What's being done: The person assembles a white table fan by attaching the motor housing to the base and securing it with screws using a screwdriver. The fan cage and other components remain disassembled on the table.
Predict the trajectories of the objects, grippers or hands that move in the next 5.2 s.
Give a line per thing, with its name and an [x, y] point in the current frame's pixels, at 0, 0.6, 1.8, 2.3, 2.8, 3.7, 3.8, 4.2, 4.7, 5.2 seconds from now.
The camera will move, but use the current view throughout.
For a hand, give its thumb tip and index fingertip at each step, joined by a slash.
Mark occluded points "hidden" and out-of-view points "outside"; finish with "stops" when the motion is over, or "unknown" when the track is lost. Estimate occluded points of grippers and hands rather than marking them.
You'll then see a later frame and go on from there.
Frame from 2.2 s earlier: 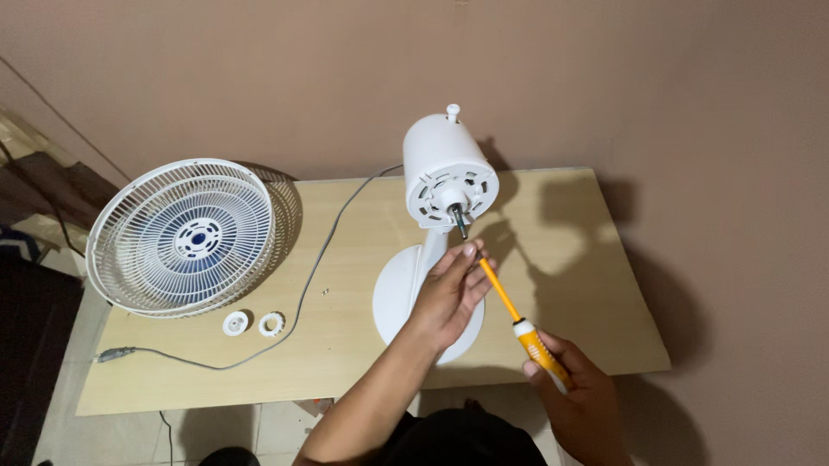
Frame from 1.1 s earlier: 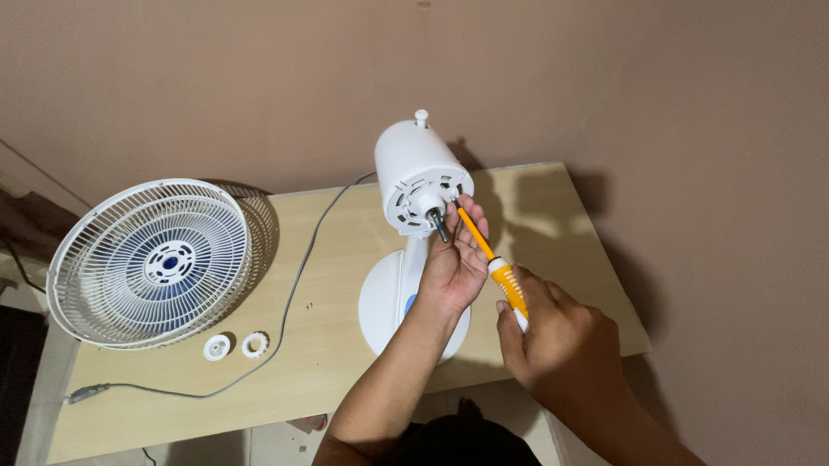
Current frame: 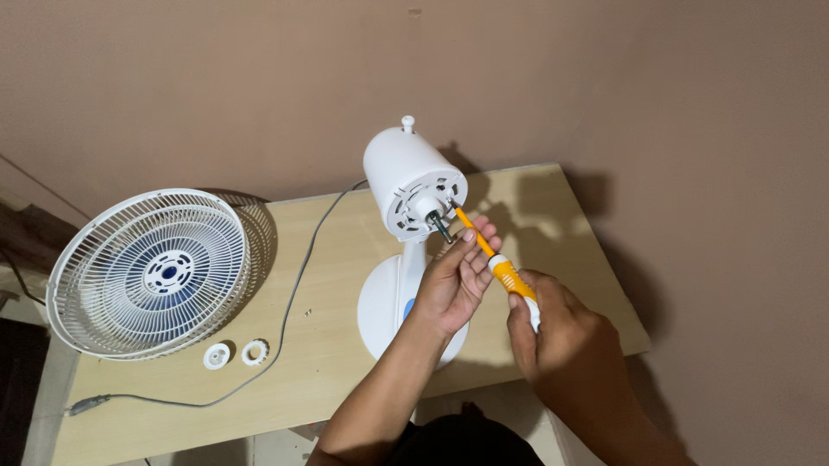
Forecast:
orange and white screwdriver: [496, 261] [491, 262] [492, 254] [497, 256] [494, 255] [504, 247] [505, 248] [512, 243] [505, 245] [503, 250]
left hand: [467, 236]/[480, 225] [466, 238]/[476, 225] [476, 239]/[482, 230] [441, 228]/[374, 193] [444, 218]/[388, 187] [443, 216]/[381, 188] stops
right hand: [513, 301]/[522, 280] [503, 303]/[516, 276] [503, 306]/[524, 267] [511, 299]/[523, 266] [511, 297]/[516, 264] [528, 301]/[546, 254] [536, 298]/[550, 260] [541, 285]/[562, 252] [532, 291]/[563, 253] [524, 285]/[547, 267]

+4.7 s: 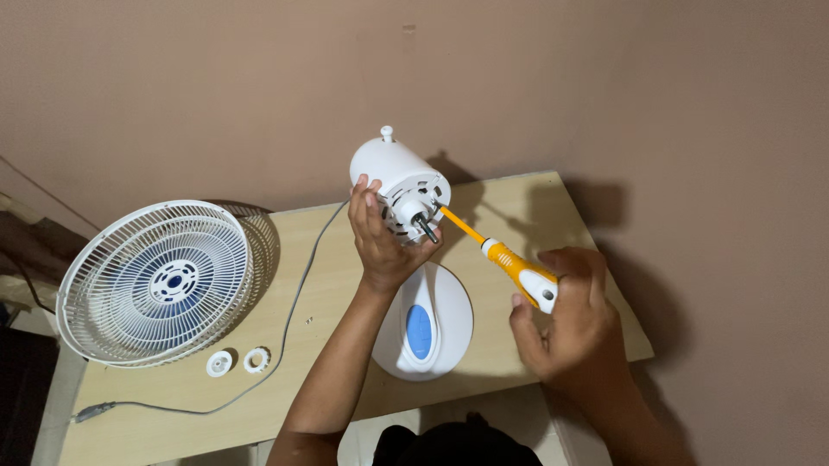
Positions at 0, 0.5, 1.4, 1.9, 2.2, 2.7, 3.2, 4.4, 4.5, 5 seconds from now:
right hand: [520, 295]/[550, 256] [512, 288]/[534, 271] [509, 293]/[517, 281] [514, 280]/[518, 274] [507, 300]/[521, 273] [498, 307]/[509, 272] [513, 291]/[532, 250] [515, 288]/[533, 284] [516, 288]/[533, 286] [493, 300]/[514, 269]

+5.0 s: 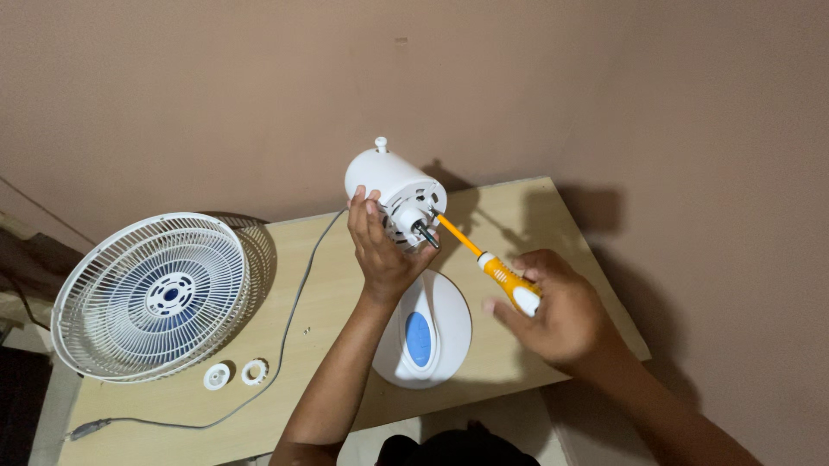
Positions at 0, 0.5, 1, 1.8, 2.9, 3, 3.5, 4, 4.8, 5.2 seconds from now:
orange and white screwdriver: [486, 261] [484, 263] [485, 260] [486, 258] [488, 260] [489, 260] [491, 255] [492, 254] [499, 249] [495, 255]
left hand: [437, 229]/[372, 203] [439, 231]/[374, 203] [438, 229]/[373, 204] [435, 228]/[372, 205] [427, 237]/[343, 181] [428, 236]/[342, 181] stops
right hand: [491, 303]/[511, 271] [489, 307]/[512, 264] [499, 301]/[514, 266] [507, 269]/[500, 281] [510, 279]/[509, 289] [495, 302]/[508, 265] [506, 286]/[514, 273] [503, 289]/[522, 267] [517, 283]/[532, 269] [504, 287]/[518, 255]

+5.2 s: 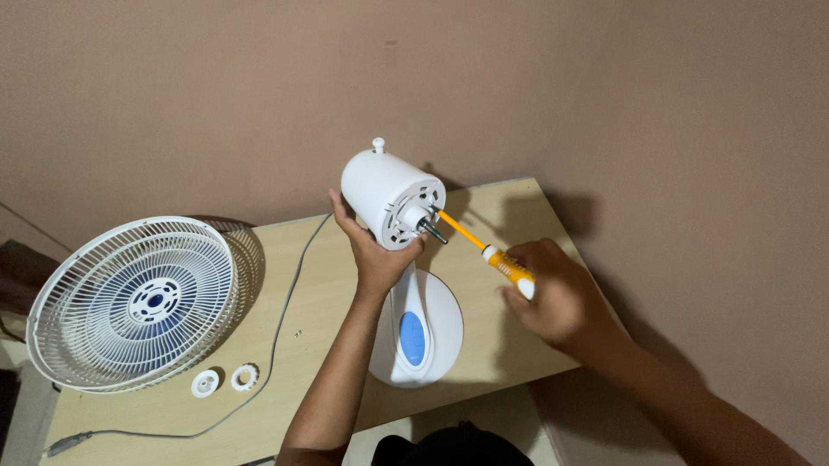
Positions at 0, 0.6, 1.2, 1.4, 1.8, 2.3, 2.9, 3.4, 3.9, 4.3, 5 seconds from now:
orange and white screwdriver: [490, 254] [491, 250] [492, 252] [491, 249] [487, 254] [488, 251] [487, 248] [487, 246] [483, 248] [498, 259] [445, 347]
left hand: [421, 236]/[332, 192] [419, 236]/[332, 193] [421, 238]/[333, 193] [419, 237]/[332, 194] [418, 237]/[332, 194] [418, 237]/[334, 193] [418, 237]/[332, 192] [416, 235]/[330, 193] [415, 236]/[328, 195] [415, 242]/[324, 198] [299, 312]/[300, 323]
right hand: [500, 285]/[512, 253] [510, 274]/[505, 253] [517, 288]/[510, 259] [507, 275]/[508, 251] [488, 293]/[498, 250] [511, 271]/[508, 248] [500, 277]/[504, 257] [513, 281]/[514, 260] [501, 262]/[504, 274] [519, 282]/[520, 279] [464, 359]/[463, 363]

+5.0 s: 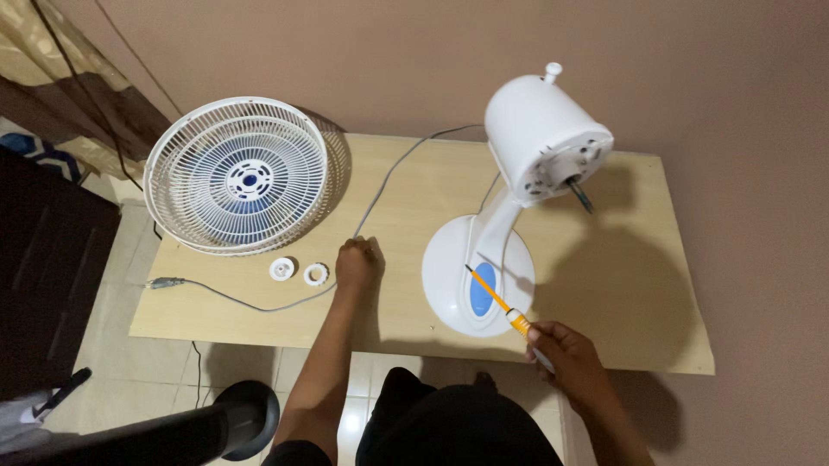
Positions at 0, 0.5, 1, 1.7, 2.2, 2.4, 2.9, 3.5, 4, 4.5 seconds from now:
orange and white screwdriver: [514, 317] [485, 323] [532, 326] [583, 295] [578, 273] [575, 269] [571, 264] [553, 269] [552, 266] [545, 271]
small metal screw: hidden hidden [472, 261] [545, 205] [532, 190] [532, 185] [537, 183] [544, 183] [540, 186] [537, 186]
left hand: [370, 240]/[368, 250] [395, 257]/[400, 253] [461, 258]/[470, 255] [537, 209]/[548, 206] [525, 191]/[537, 191] [526, 190]/[538, 191] [533, 191]/[548, 194] [550, 222]/[554, 223] [550, 232]/[549, 236] [541, 236]/[539, 240]
right hand: [534, 336]/[529, 338] [504, 340]/[496, 340] [550, 349]/[548, 337] [592, 334]/[582, 316] [597, 304]/[577, 299] [599, 296]/[573, 296] [600, 294]/[561, 293] [574, 304]/[531, 302] [580, 309]/[542, 307] [554, 329]/[525, 311]

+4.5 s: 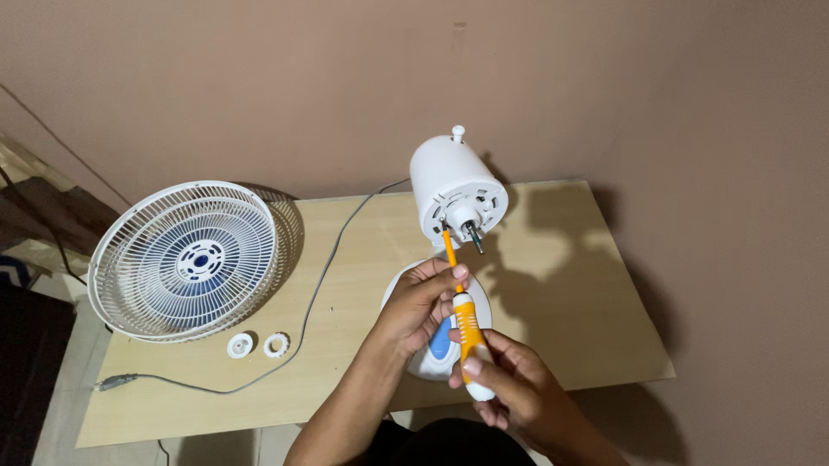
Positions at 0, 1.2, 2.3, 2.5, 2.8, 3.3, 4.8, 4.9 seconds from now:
left hand: [458, 271]/[459, 274] [455, 268]/[456, 272] [453, 272]/[455, 273] [445, 274]/[465, 271] [450, 274]/[451, 274] [451, 273]/[465, 268] [421, 227]/[389, 189] [430, 195]/[398, 140]
right hand: [472, 361]/[451, 346] [468, 368]/[443, 349] [470, 375]/[447, 350] [480, 370]/[446, 353] [464, 375]/[462, 330] [496, 348]/[445, 340] [478, 321]/[457, 332] [478, 321]/[458, 332]

